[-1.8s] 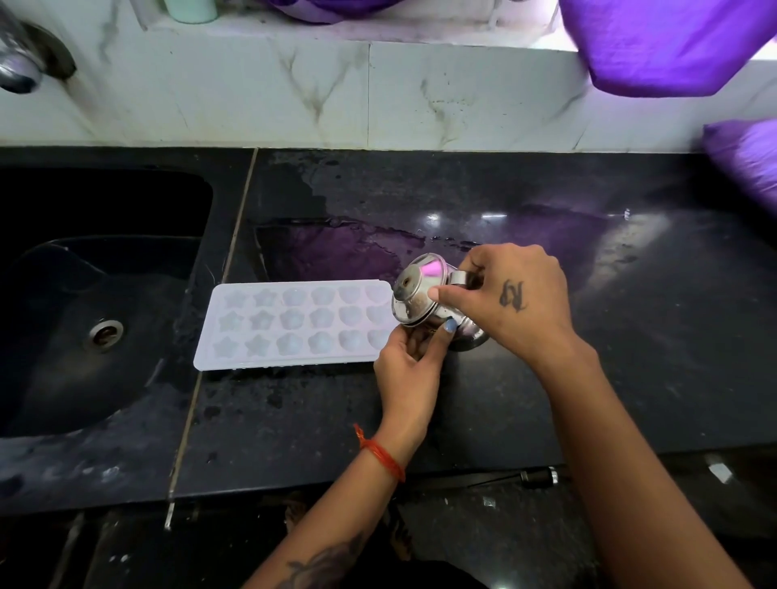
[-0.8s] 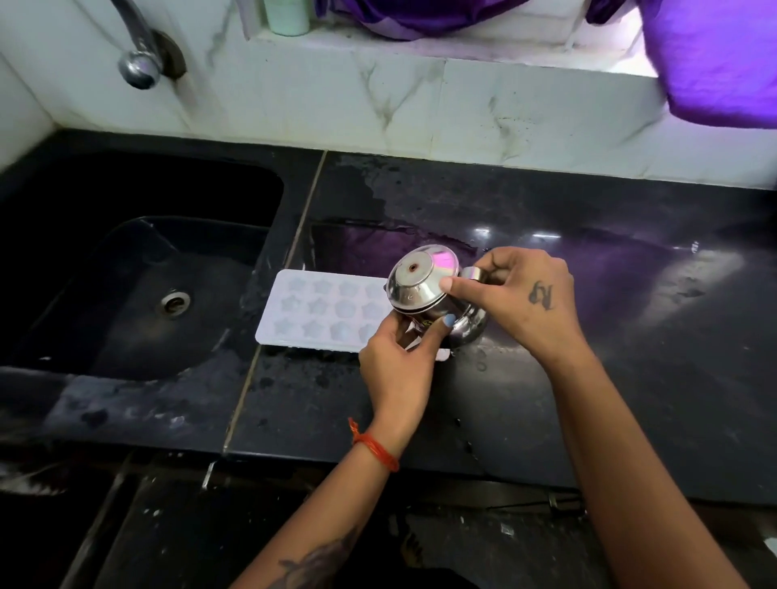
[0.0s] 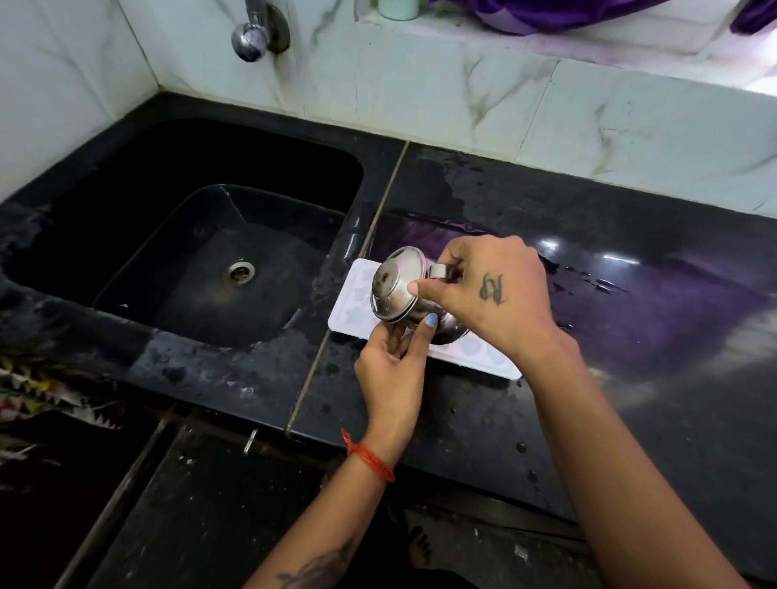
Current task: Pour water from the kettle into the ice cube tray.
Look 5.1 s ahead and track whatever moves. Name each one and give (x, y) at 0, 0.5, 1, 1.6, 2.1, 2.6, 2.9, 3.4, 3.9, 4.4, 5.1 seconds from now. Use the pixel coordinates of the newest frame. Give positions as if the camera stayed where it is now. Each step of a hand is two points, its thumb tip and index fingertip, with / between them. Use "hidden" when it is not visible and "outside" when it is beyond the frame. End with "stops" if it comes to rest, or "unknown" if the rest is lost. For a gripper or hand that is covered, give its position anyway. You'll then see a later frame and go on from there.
small steel kettle: (416, 295) (423, 296) (451, 305) (452, 308) (471, 312) (480, 320) (480, 318) (498, 322) (508, 329) (512, 331) (559, 344)
left hand: (432, 318)/(423, 314) (444, 316)/(427, 310) (462, 330)/(451, 322) (470, 330)/(455, 324) (484, 335)/(467, 326) (504, 348)/(482, 340) (502, 345)/(481, 337) (512, 346)/(491, 335) (535, 358)/(507, 344) (533, 359)/(508, 346) (586, 376)/(547, 357)
right hand: (406, 275)/(437, 281) (426, 277)/(452, 287) (444, 285)/(477, 296) (447, 288)/(479, 296) (477, 294)/(502, 305) (474, 303)/(503, 312) (477, 301)/(506, 309) (504, 303)/(528, 315) (505, 310)/(536, 318) (514, 315)/(543, 326) (560, 326)/(592, 342)

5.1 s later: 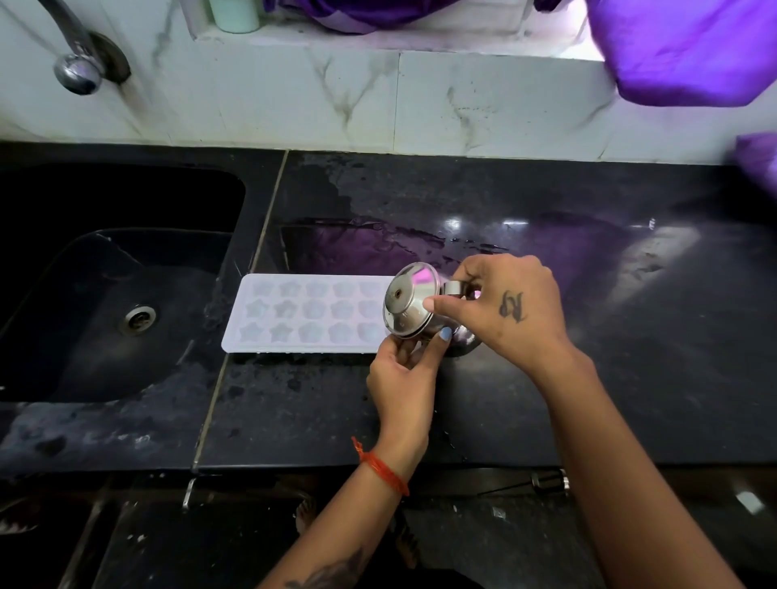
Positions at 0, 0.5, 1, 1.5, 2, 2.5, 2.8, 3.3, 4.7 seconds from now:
small steel kettle: (430, 308) (427, 306) (438, 308) (456, 313) (450, 312) (454, 312) (430, 295) (320, 244) (293, 149)
left hand: (455, 332)/(431, 323) (448, 333)/(431, 321) (456, 329)/(439, 321) (475, 340)/(456, 331) (468, 338)/(453, 328) (468, 336)/(445, 323) (443, 319)/(411, 305) (335, 275)/(302, 234) (306, 166)/(273, 148)
right hand: (422, 292)/(454, 299) (417, 292)/(446, 290) (438, 292)/(462, 297) (451, 298)/(480, 303) (438, 298)/(469, 293) (454, 297)/(479, 304) (434, 275)/(455, 284) (339, 227)/(356, 239) (318, 141)/(319, 143)

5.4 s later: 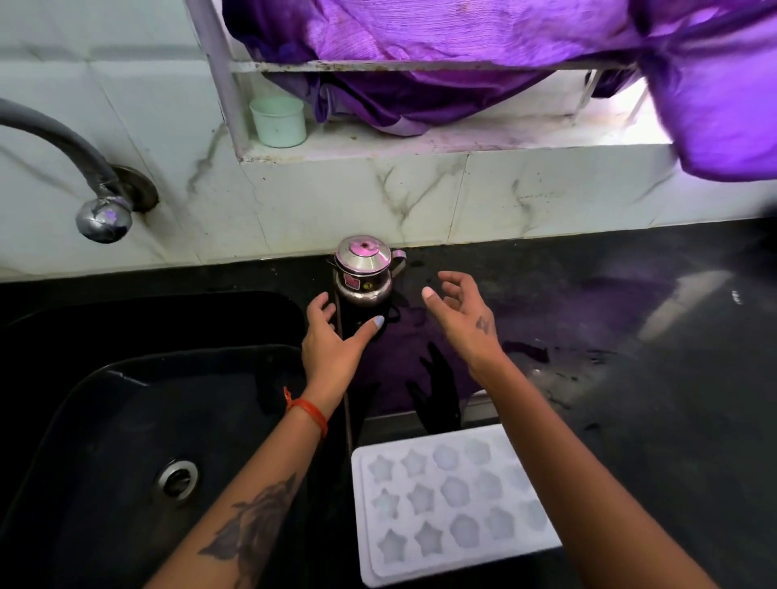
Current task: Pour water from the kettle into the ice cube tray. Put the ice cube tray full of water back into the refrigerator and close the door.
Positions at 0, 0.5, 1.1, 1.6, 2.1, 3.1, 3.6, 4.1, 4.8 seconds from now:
white ice cube tray: (461, 498) (461, 498) (464, 491) (453, 497) (364, 561) outside hidden hidden hidden
left hand: (381, 319)/(327, 292) (396, 425)/(331, 381) (377, 510)/(351, 483) (353, 534)/(350, 507) outside unknown
right hand: (425, 288)/(437, 271) (502, 408)/(526, 375) (556, 479)/(565, 437) (554, 495)/(550, 435) (483, 509)/(457, 444) outside unknown

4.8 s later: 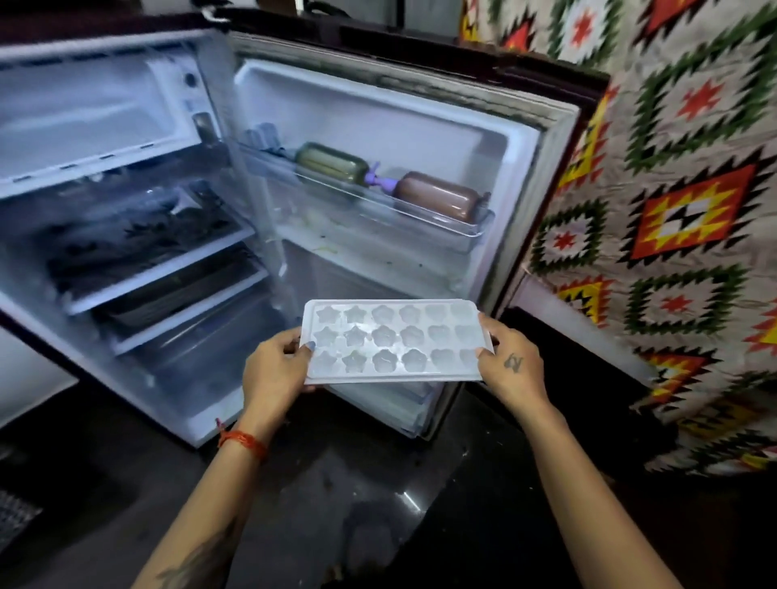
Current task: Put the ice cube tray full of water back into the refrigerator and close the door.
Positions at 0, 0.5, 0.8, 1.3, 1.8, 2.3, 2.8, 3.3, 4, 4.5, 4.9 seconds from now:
white ice cube tray: (395, 340) (260, 320) (217, 306) (170, 264) (122, 231) (94, 183) (76, 149) (63, 131) (65, 134) (71, 138) (71, 138)
left hand: (310, 339)/(314, 327) (165, 339)/(169, 326) (121, 336)/(121, 325) (75, 300)/(80, 291) (27, 263)/(34, 255) (4, 206)/outside outside outside outside (49, 150)/(13, 143) (113, 190)/(77, 186)
right hand: (482, 353)/(472, 312) (344, 317)/(330, 286) (300, 289)/(286, 260) (248, 239)/(235, 218) (204, 206)/(191, 189) (174, 165)/(166, 149) (152, 135)/(145, 124) (138, 119)/(125, 123) (129, 119)/(131, 126) (102, 130)/(113, 118) (130, 181)/(142, 167)

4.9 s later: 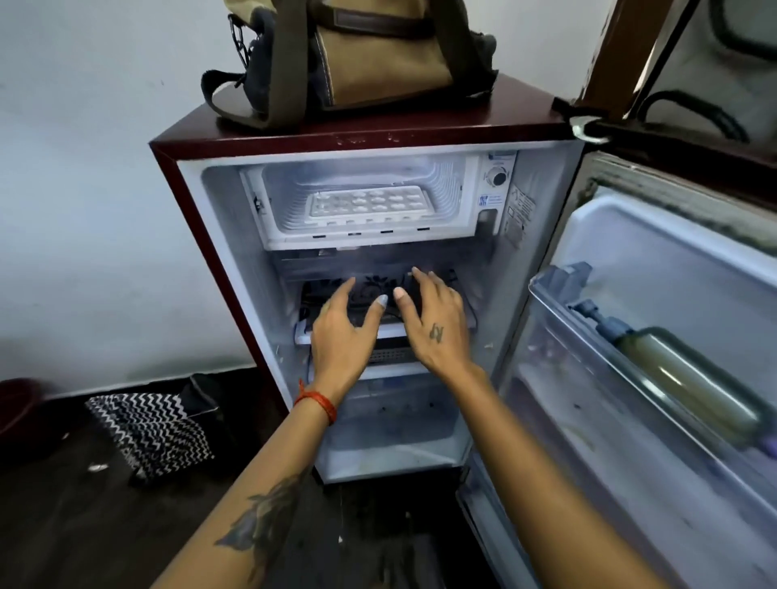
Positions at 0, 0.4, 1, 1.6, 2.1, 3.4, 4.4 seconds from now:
maroon refrigerator door: (643, 395) (643, 395) (643, 395) (643, 395) outside outside outside
left hand: (382, 297)/(354, 276) (397, 379)/(367, 347) (422, 530)/(388, 468) outside outside outside outside
right hand: (400, 289)/(416, 268) (415, 375)/(429, 344) (450, 537)/(471, 474) outside outside outside outside

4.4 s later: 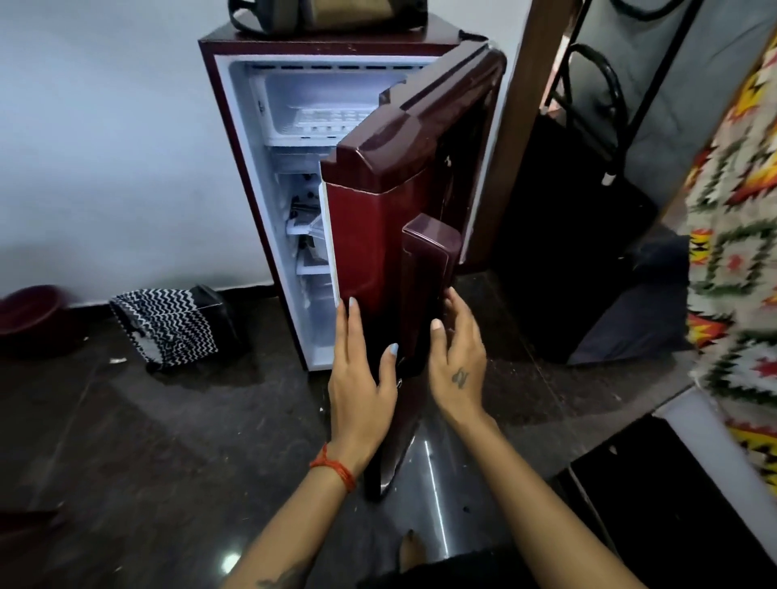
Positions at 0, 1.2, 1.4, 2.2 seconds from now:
maroon refrigerator door: (413, 243) (378, 214) (379, 213) (390, 200)
left hand: (392, 342)/(350, 295) (304, 259)/(263, 227) (288, 244)/(252, 214) (270, 202)/(236, 173)
right hand: (440, 319)/(450, 288) (319, 248)/(325, 223) (305, 238)/(313, 213) (281, 201)/(299, 175)

